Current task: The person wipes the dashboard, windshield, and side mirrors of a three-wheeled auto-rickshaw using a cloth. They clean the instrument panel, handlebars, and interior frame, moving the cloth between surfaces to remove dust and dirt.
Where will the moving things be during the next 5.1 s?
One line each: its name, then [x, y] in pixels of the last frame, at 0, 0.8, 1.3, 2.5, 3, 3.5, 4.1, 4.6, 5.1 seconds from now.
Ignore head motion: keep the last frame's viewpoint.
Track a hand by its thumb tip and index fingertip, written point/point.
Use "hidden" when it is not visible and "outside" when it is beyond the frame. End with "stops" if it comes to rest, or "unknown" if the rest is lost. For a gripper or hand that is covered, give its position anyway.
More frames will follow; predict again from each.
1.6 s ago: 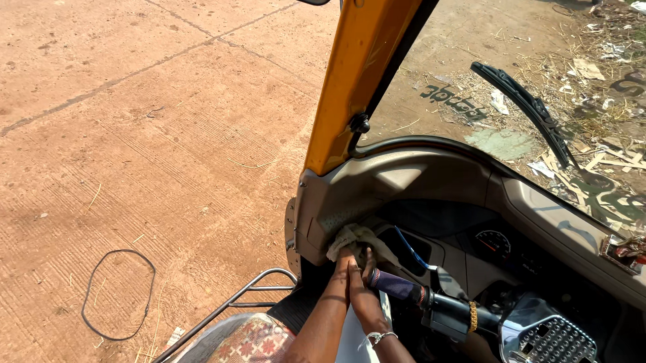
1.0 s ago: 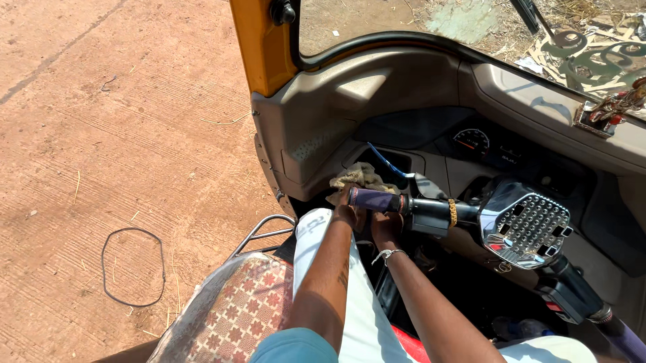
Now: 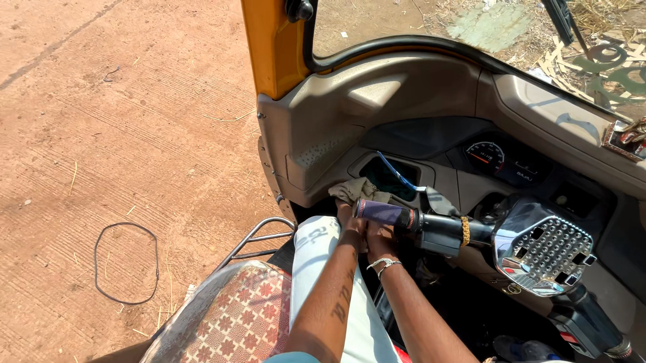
beige cleaning cloth: [358, 192] [362, 195] hidden [456, 262] [432, 245] [493, 284] [488, 277] [592, 327] [595, 326]
left hand: [366, 198]/[363, 190] [372, 209]/[371, 202] [412, 255]/[411, 240] [444, 246]/[450, 245] [408, 236]/[409, 232] [480, 287]/[484, 283] [483, 282]/[481, 279] [560, 328]/[555, 323] [568, 338]/[561, 324]
right hand: [374, 210]/[368, 213] [378, 219]/[372, 227] [415, 242]/[427, 240] [468, 260]/[469, 262] [431, 250]/[427, 242] [503, 285]/[499, 277] [478, 295]/[483, 289] [570, 333]/[580, 332] [596, 348]/[599, 342]

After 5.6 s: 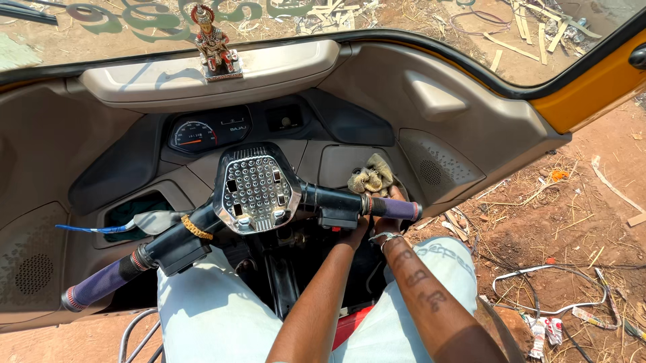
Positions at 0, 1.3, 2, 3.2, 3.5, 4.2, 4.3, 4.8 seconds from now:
beige cleaning cloth: [371, 176] [383, 198] [367, 196] [450, 187] [510, 156] [625, 122] [645, 113] outside
left hand: [369, 196]/[364, 196] [370, 217]/[374, 219] [357, 219]/[354, 218] [468, 208]/[450, 182] [537, 179]/[513, 140] [555, 163]/[577, 140] [558, 155]/[583, 132] [596, 123]/[606, 93]
right hand: [381, 190]/[381, 191] [374, 207]/[375, 207] [360, 202]/[361, 200] [469, 206]/[460, 199] [521, 185]/[517, 176] [608, 126]/[645, 122] [615, 114]/outside outside

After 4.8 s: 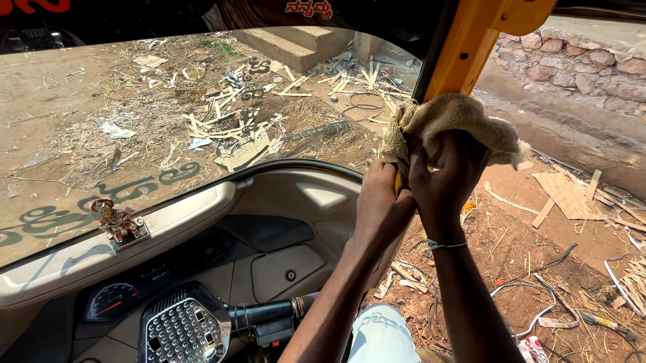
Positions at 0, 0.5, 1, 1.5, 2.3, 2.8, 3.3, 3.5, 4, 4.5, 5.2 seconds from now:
beige cleaning cloth: [449, 126] [465, 90] [486, 65] [489, 69] [473, 128] [487, 74] [462, 132] [485, 86] [448, 148] [415, 75] [361, 61]
left hand: [407, 188]/[405, 167] [401, 157]/[385, 125] [415, 175]/[383, 141] [444, 141]/[434, 91] [427, 174]/[410, 108] [442, 142]/[436, 66] [435, 180]/[429, 115] [438, 152]/[426, 75] [442, 185]/[437, 123] [401, 98]/[380, 21] [342, 98]/[312, 22]
right hand: [419, 142]/[446, 117] [428, 113]/[463, 92] [441, 109]/[458, 86] [428, 113]/[450, 83] [421, 156]/[431, 129] [420, 122]/[445, 83] [422, 159]/[437, 128] [424, 137]/[435, 105] [418, 170]/[433, 149] [359, 106]/[360, 71] [289, 84]/[281, 49]

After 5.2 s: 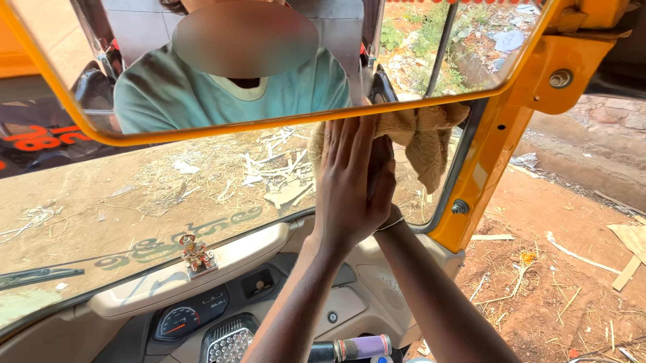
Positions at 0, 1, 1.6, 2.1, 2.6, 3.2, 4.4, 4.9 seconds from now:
beige cleaning cloth: [404, 136] [495, 146] [285, 159] [381, 91] [393, 91] [366, 96] outside hidden
left hand: [385, 169]/[362, 113] [361, 194]/[349, 141] [259, 275]/[174, 216] [281, 232]/[274, 129] [372, 241]/[389, 158] [324, 224]/[326, 147] outside unknown
right hand: [340, 151]/[334, 121] [487, 151]/[515, 130] [303, 145]/[330, 98] [283, 159]/[309, 95] [363, 175]/[382, 133] [314, 186]/[333, 139] outside unknown

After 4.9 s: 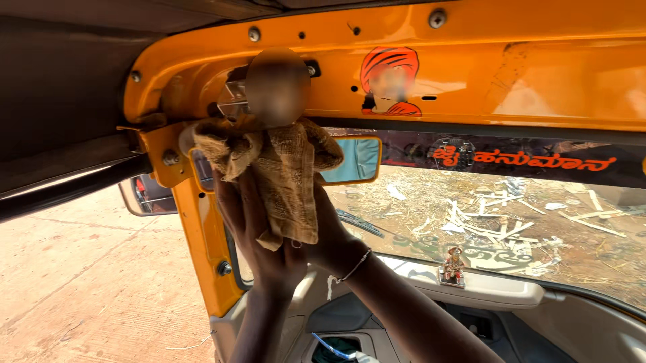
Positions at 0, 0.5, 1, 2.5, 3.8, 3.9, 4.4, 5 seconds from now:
beige cleaning cloth: [275, 166] [361, 170] [228, 171] [340, 102] [491, 162] [496, 172] [396, 195] [618, 220]
left hand: [297, 219]/[240, 167] [361, 218]/[333, 173] [260, 205]/[201, 173] [382, 133]/[341, 95] [518, 235]/[470, 167] [518, 243]/[463, 173] [425, 224]/[395, 191] [597, 262]/[591, 213]
right hand: [268, 224]/[276, 170] [339, 220]/[331, 178] [243, 222]/[230, 189] [347, 154]/[336, 120] [434, 179]/[429, 141] [449, 179]/[445, 142] [395, 211]/[391, 176] [572, 238]/[551, 204]

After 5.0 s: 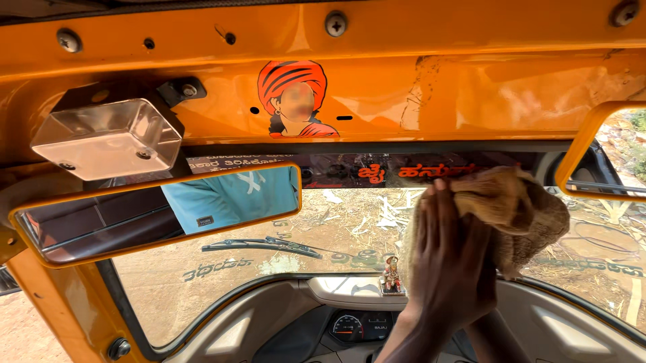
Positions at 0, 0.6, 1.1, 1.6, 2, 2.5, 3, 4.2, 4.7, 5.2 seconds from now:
beige cleaning cloth: [497, 214] [481, 212] [331, 236] [428, 270] [427, 278] [423, 276] [448, 274] outside [479, 316] [493, 337]
left hand: [484, 258]/[472, 212] [470, 251]/[466, 196] [371, 246]/[353, 224] [453, 287]/[429, 250] [435, 304]/[403, 259] [454, 308]/[417, 266] [426, 342]/[411, 306] [387, 332]/[391, 330] [387, 331]/[389, 328] [411, 331]/[407, 335]
right hand: [466, 234]/[447, 202] [428, 237]/[431, 200] [352, 242]/[355, 219] [443, 268]/[425, 260] [405, 298]/[409, 268] [409, 283]/[414, 269] [430, 283]/[445, 277] outside [474, 309]/[481, 313] [488, 345]/[502, 336]

